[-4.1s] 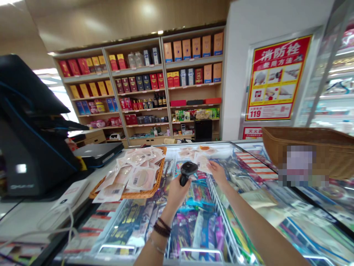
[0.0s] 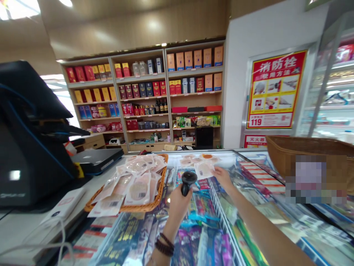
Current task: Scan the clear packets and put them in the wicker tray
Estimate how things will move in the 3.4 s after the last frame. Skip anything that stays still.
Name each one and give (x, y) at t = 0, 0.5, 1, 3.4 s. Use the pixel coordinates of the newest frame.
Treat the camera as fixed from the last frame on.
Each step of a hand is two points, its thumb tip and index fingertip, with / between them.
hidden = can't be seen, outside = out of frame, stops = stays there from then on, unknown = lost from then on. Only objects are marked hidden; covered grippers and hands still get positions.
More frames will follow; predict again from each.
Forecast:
black handheld barcode scanner: (188, 181) (197, 185) (200, 189) (185, 179)
clear packet with pale round item: (204, 169) (213, 175) (214, 176) hidden
left hand: (190, 188)/(188, 193) (199, 195)/(196, 195) (201, 200)/(196, 204) (190, 184)/(186, 191)
right hand: (208, 169)/(211, 170) (219, 175)/(220, 175) (221, 175)/(221, 174) unknown

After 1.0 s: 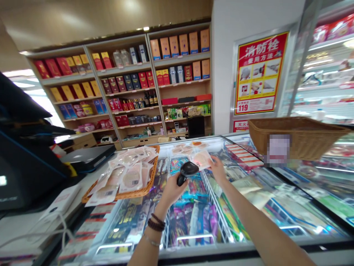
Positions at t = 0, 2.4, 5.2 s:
black handheld barcode scanner: (187, 171) (174, 165) (183, 168)
left hand: (188, 180)/(184, 184) (179, 168)/(176, 175) (186, 175)/(184, 179)

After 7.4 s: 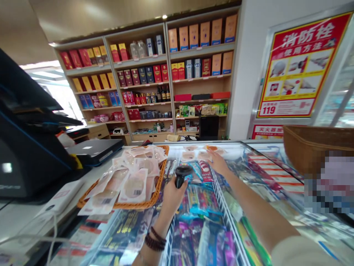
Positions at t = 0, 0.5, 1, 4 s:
clear packet with pale round item: (204, 157) (209, 166) (213, 174) hidden
left hand: (185, 180)/(183, 186) (186, 182)/(184, 187) (191, 186)/(189, 188) (184, 175)/(180, 183)
right hand: (206, 160)/(204, 153) (207, 167)/(211, 162) (216, 172)/(220, 173) (200, 156)/(201, 155)

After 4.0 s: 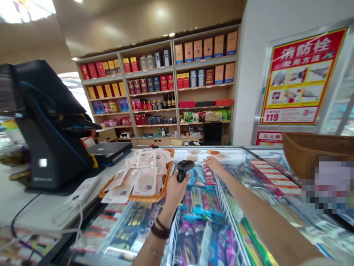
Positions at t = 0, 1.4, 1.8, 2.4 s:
black handheld barcode scanner: (184, 168) (196, 178) (199, 180) (195, 177)
left hand: (189, 174)/(185, 180) (199, 187)/(195, 191) (200, 190)/(197, 193) (197, 187)/(195, 189)

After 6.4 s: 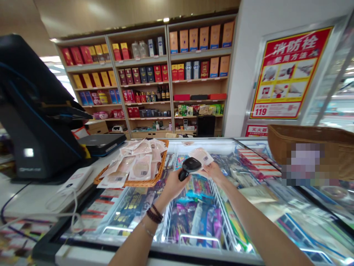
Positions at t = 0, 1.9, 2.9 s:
clear packet with orange round item: (201, 157) (154, 150) hidden
clear packet with pale round item: (188, 144) (188, 144) (204, 165)
right hand: (199, 164)/(200, 160) (154, 146)/(155, 146) (205, 169)/(210, 161)

